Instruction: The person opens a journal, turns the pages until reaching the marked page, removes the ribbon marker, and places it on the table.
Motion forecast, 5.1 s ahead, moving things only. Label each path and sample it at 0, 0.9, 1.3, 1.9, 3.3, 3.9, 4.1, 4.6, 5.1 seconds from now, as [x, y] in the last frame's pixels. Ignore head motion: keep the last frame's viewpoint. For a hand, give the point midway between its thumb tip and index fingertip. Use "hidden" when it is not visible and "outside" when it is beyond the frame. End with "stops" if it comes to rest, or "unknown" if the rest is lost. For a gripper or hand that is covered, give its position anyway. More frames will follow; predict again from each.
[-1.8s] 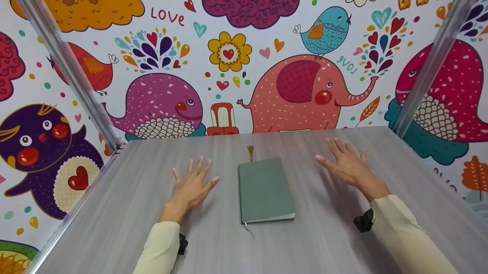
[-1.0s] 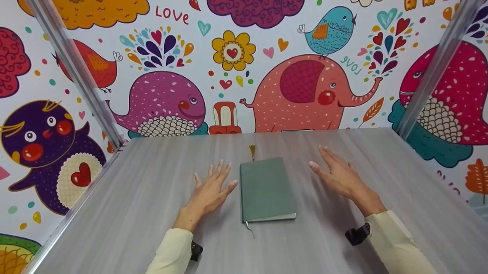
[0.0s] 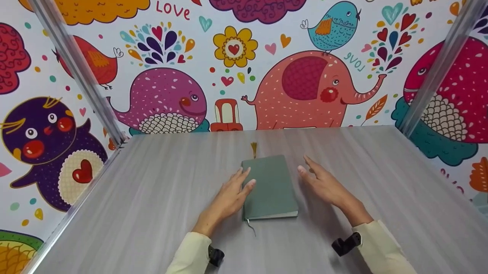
left hand: [252, 178] [268, 187] [273, 197] [274, 205] unknown
right hand: [301, 166] [294, 181] [290, 186] [289, 191] [289, 186] [290, 184] [291, 184] [288, 189] [286, 197]

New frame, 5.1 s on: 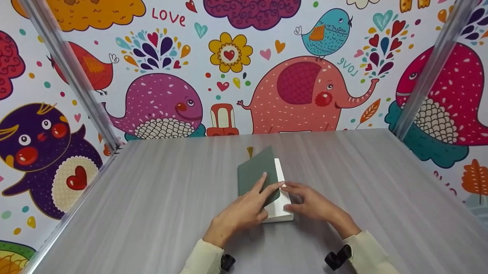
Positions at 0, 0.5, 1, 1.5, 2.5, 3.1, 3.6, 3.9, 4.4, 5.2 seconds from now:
green journal: [263, 188] [262, 189] [261, 189] [260, 189] [257, 190] [250, 190] [245, 190] [243, 191] stops
left hand: [274, 200] [274, 198] [271, 195] [262, 193] [241, 192] [224, 194] [219, 200] [223, 208] [232, 214] [247, 212]

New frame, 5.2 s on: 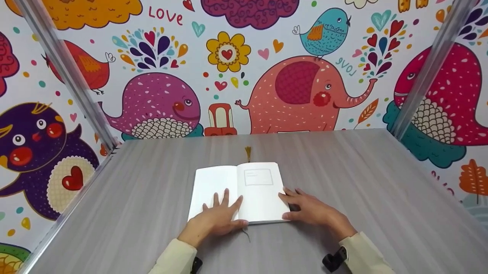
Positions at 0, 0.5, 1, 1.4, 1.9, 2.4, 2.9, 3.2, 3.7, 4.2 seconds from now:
left hand: [245, 213] [249, 202] [249, 202] unknown

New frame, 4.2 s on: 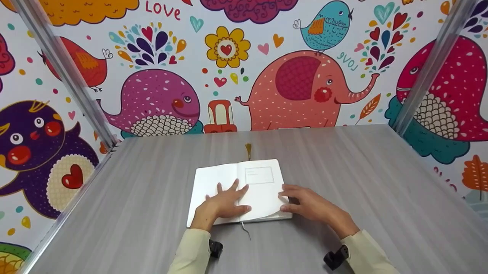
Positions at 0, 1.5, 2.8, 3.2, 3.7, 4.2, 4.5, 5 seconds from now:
right hand: [279, 205] [275, 192] [283, 186] [284, 190] [283, 192] [283, 190] stops

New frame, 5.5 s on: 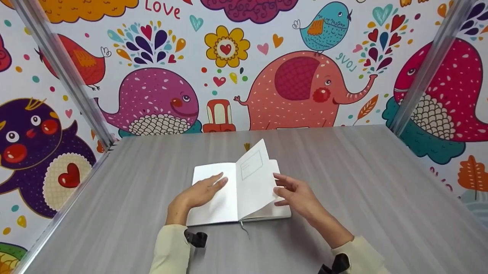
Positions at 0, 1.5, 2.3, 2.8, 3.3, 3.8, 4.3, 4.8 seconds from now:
left hand: [225, 180] [213, 166] [209, 176] [210, 188] [218, 191] [221, 195] stops
right hand: [273, 186] [234, 211] [232, 219] [236, 224] [242, 223] [246, 221] [248, 220] unknown

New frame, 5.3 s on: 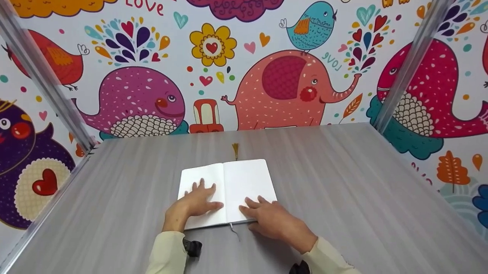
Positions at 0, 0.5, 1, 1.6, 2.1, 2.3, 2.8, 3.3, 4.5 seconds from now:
right hand: [244, 220] [248, 220] [252, 216] [259, 216] [258, 212] [259, 211] [258, 213] stops

